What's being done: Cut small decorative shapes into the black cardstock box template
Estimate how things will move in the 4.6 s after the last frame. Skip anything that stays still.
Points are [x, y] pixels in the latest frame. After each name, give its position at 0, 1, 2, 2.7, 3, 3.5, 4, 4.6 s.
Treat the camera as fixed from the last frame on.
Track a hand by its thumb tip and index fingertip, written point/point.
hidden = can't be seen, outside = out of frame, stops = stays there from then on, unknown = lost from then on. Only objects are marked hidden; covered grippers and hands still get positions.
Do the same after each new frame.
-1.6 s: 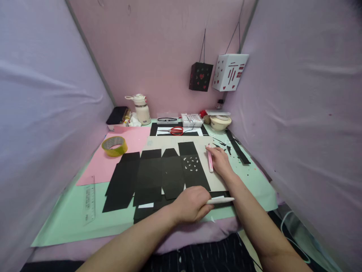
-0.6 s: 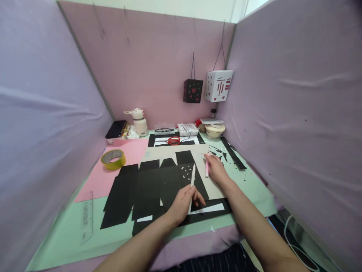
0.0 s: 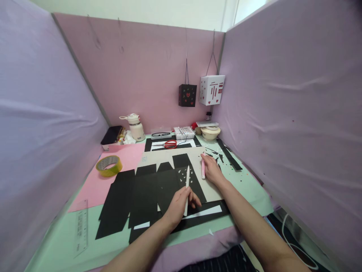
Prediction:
white pen: [187, 183] [201, 166] [209, 167] [213, 170] [213, 174] [202, 171] [202, 171] [199, 173]
pink craft knife: [203, 168] [195, 160] stops
left hand: [190, 186]/[190, 200] [197, 197]/[199, 208] [206, 215]/[207, 204] [209, 217]/[200, 199] [213, 219]/[201, 192] [210, 215]/[196, 193] stops
right hand: [205, 162]/[201, 155] [191, 170]/[188, 167] [197, 171]/[195, 170] [200, 170]/[201, 171] [202, 170]/[200, 167] [193, 171]/[195, 176] [193, 173]/[194, 176] [191, 175]/[193, 179]

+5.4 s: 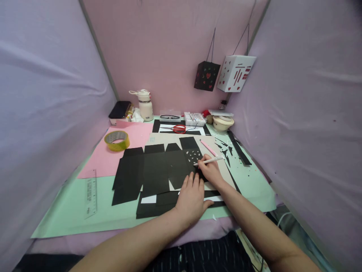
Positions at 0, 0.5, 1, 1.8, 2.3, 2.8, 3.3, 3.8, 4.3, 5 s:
white pen: [209, 161] [209, 161] [211, 161] [211, 161] [210, 162] [209, 162] [208, 162] [226, 163] [206, 176] [213, 189]
pink craft knife: [208, 148] [208, 148] [208, 148] [208, 148] [208, 148] [208, 148] [208, 148] [208, 148] [208, 148] [214, 135]
right hand: [200, 161]/[202, 166] [199, 162]/[201, 166] [201, 162]/[204, 166] [202, 162]/[204, 166] [201, 162]/[203, 167] [200, 163]/[202, 167] [198, 163]/[200, 167] [215, 153]/[212, 151] [209, 146]/[209, 140] [214, 142]/[210, 139]

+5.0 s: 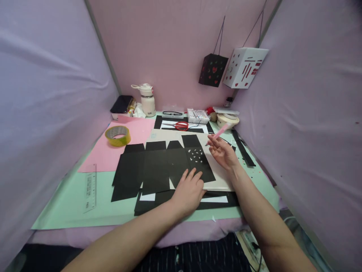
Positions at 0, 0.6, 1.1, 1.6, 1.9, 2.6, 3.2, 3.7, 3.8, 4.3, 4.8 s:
pink craft knife: [218, 134] [210, 152] [207, 154] stops
right hand: [217, 141]/[213, 138] [201, 157]/[202, 157] [199, 159]/[201, 159] stops

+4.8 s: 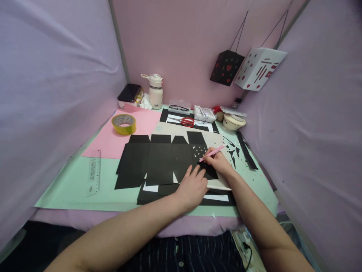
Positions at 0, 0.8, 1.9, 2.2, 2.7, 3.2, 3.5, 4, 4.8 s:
pink craft knife: [212, 153] [212, 153] [213, 151] [216, 151] [218, 158] [216, 161] [215, 161] stops
right hand: [204, 156]/[206, 157] [204, 156]/[206, 157] [205, 155]/[208, 156] [207, 153]/[210, 154] [206, 157]/[208, 160] [205, 159]/[208, 163] stops

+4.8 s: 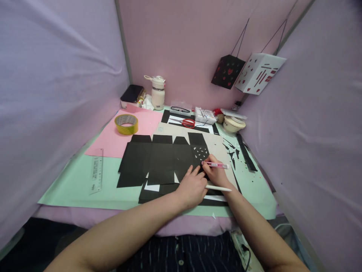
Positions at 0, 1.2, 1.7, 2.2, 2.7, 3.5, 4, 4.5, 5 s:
pink craft knife: [215, 165] [215, 163] [216, 164] [221, 159] [215, 155] [216, 156] stops
right hand: [204, 162]/[207, 166] [204, 161]/[206, 164] [204, 162]/[207, 166] [208, 157]/[209, 158] [205, 157]/[206, 159] stops

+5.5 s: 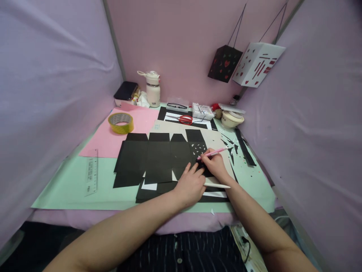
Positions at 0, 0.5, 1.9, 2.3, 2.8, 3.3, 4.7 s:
white pen: [215, 185] [215, 185] [212, 177] [213, 181] [215, 182] [216, 174] [197, 157]
pink craft knife: [214, 152] [214, 152] [222, 151] [222, 150] [220, 151] [215, 152] [236, 153]
left hand: [206, 186]/[203, 182] [206, 185]/[203, 182] [204, 186]/[199, 176] [201, 184]/[199, 178] [197, 179]/[200, 181] [202, 171]/[201, 175] [194, 165]/[197, 160]
right hand: [202, 155]/[203, 158] [202, 155]/[203, 158] [211, 149]/[212, 154] [210, 150]/[212, 153] [209, 151]/[210, 155] [204, 154]/[206, 156] [229, 145]/[225, 140]

